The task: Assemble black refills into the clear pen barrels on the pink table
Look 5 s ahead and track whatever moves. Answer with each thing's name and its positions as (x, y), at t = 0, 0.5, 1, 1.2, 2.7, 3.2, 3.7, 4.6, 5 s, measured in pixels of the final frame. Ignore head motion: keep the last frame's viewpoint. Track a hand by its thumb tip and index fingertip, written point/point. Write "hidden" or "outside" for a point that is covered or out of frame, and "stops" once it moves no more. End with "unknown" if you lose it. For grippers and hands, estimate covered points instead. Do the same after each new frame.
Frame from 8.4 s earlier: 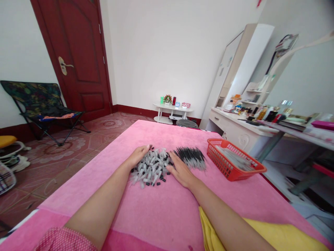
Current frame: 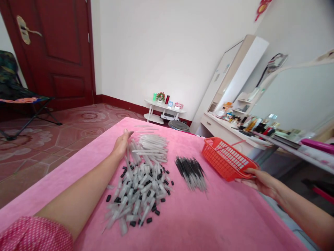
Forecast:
red plastic basket: (228, 159) (232, 170) (229, 171) (227, 167) stops
clear pen barrel: hidden hidden hidden hidden hidden hidden hidden (150, 123) (140, 123)
left hand: (125, 131)/(134, 132) (124, 131)/(133, 133) (124, 131)/(133, 133) (123, 130)/(133, 132) (122, 131)/(133, 133) (122, 131)/(132, 132) (120, 131)/(131, 132) (114, 128)/(125, 127) (113, 129)/(125, 127)
right hand: (241, 172)/(240, 170) (249, 182)/(246, 185) (233, 169)/(231, 164) (223, 168)/(218, 161) unknown

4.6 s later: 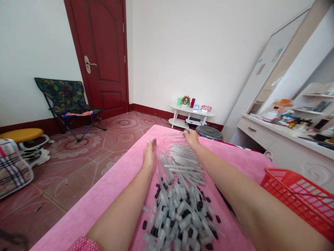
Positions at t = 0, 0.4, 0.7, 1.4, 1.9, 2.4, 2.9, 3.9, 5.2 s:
clear pen barrel: (180, 133) (170, 132) (172, 136) hidden hidden hidden hidden hidden hidden
left hand: (147, 141)/(157, 139) (146, 141)/(156, 139) (147, 141)/(157, 139) (148, 141)/(158, 140) (149, 140)/(158, 140) (148, 141)/(158, 140) (147, 143)/(156, 142) (161, 183)/(166, 179) (154, 176)/(158, 173)
right hand: (185, 132)/(183, 131) (174, 131)/(172, 129) (176, 131)/(175, 132) unknown

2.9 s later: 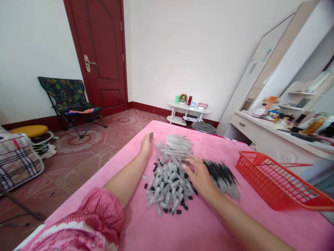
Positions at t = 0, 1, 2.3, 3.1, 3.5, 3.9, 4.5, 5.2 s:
clear pen barrel: hidden hidden hidden hidden hidden hidden (168, 144) (175, 149)
left hand: (146, 132)/(154, 132) (157, 161)/(161, 158) (152, 157)/(155, 155) (152, 159)/(157, 155) (155, 160)/(158, 156) (156, 159)/(157, 157) (166, 152)/(166, 149) (179, 152)/(179, 148)
right hand: (185, 165)/(182, 161) (187, 178)/(187, 168) (194, 167)/(189, 163) (202, 166)/(198, 157) (231, 162)/(226, 157) (215, 174)/(220, 177) (217, 178)/(220, 178) (211, 177)/(214, 177)

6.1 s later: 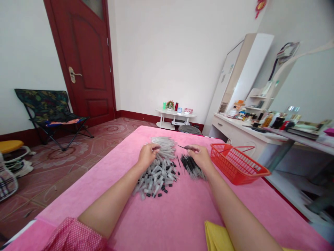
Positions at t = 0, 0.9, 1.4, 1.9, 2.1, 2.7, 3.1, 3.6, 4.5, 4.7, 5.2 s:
clear pen barrel: (159, 148) (166, 150) (166, 152) (164, 149) (157, 146) (164, 153) (165, 152) stops
black pen refill: (185, 148) (183, 150) (180, 152) (170, 148) (160, 144) hidden hidden hidden hidden hidden hidden
small black end plug: hidden hidden hidden hidden hidden (179, 161) (180, 154) stops
left hand: (159, 150)/(161, 148) (160, 154)/(164, 152) (162, 155)/(166, 153) (159, 153)/(162, 150) (158, 149)/(159, 146) (159, 152)/(163, 151) (161, 154)/(164, 152) (161, 155)/(165, 153) stops
right hand: (189, 151)/(185, 148) (192, 150)/(187, 149) (189, 152)/(184, 151) (187, 148)/(185, 143) (180, 163)/(178, 163) (182, 163)/(180, 162) (181, 155)/(179, 152) (180, 156)/(178, 153) (180, 154)/(179, 157) stops

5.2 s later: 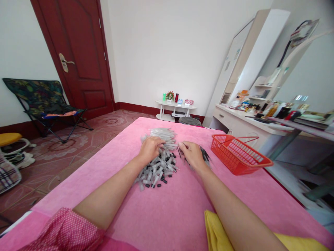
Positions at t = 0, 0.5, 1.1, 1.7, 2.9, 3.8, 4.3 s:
clear pen barrel: (166, 144) (166, 144) (166, 144) (158, 134) (158, 137) (160, 139) (162, 138)
small black end plug: (178, 144) (179, 143) (179, 144) (166, 126) (146, 132) (148, 134) (151, 129)
clear pen cap: hidden hidden hidden (169, 161) (175, 141) (174, 144) (174, 148)
left hand: (162, 145)/(166, 144) (162, 145)/(166, 143) (163, 145)/(166, 144) (159, 139)/(160, 136) (164, 137)/(162, 136) (170, 141)/(166, 139) (171, 142)/(168, 140)
right hand: (180, 144)/(180, 150) (180, 144)/(181, 148) (179, 144)/(181, 150) (170, 158)/(174, 161) (178, 141)/(181, 140) (176, 146)/(176, 145) (176, 149)/(176, 150)

